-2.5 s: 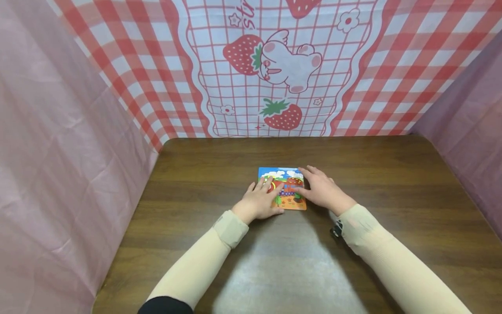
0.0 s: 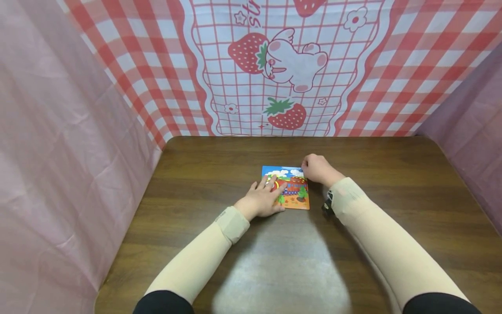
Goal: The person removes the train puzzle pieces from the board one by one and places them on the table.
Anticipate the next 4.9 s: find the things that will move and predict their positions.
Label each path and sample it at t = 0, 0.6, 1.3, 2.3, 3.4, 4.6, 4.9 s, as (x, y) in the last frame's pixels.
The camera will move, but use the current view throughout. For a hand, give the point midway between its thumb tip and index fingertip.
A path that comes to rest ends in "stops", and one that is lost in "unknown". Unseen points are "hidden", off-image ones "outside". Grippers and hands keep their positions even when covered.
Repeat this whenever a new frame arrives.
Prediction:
puzzle piece with white cloud and red train part: (297, 175) (297, 175) (297, 174) (297, 176) (297, 175) (321, 172) (334, 172)
right hand: (308, 168) (305, 170) (299, 174) (307, 171) (304, 173) (327, 167) (342, 168)

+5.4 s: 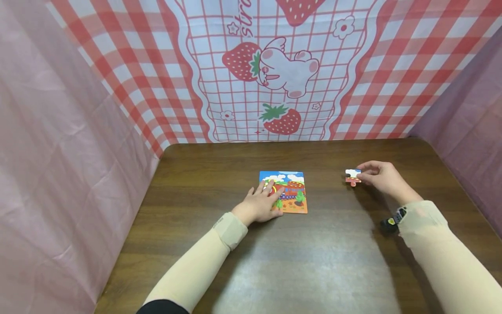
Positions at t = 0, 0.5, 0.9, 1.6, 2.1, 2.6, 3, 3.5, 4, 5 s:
puzzle piece with white cloud and red train part: (353, 177) (368, 181) stops
right hand: (360, 173) (374, 177) (374, 177) (373, 179) (373, 180) (368, 172) (343, 167) (306, 172) (292, 180) (294, 178)

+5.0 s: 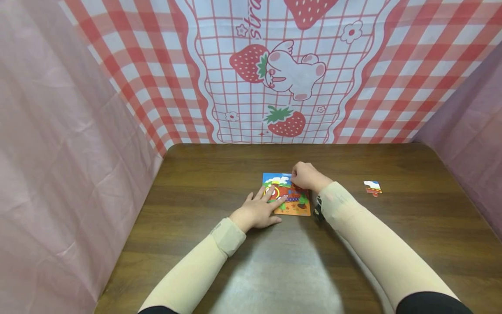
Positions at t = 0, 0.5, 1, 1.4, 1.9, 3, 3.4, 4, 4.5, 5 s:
puzzle piece with blue sky, cloud and green edge: (285, 181) (285, 181) (285, 181) (285, 180) (285, 180) (284, 180) (285, 178) (299, 174) (315, 174) (332, 175)
right hand: (298, 180) (296, 180) (297, 180) (297, 180) (296, 179) (296, 181) (297, 179) (311, 176) (327, 175) (343, 177)

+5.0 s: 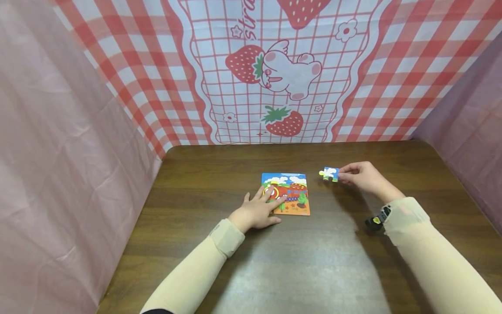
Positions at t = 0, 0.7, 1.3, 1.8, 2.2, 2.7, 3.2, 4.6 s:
puzzle piece with blue sky, cloud and green edge: (330, 174) (351, 179) (353, 185) stops
right hand: (342, 176) (362, 180) (363, 184) (363, 184) (362, 185) (363, 185) (362, 185) (303, 175)

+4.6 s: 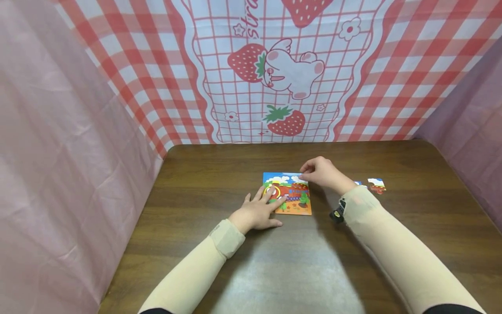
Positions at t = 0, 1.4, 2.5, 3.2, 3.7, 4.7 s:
right hand: (305, 175) (283, 184) stops

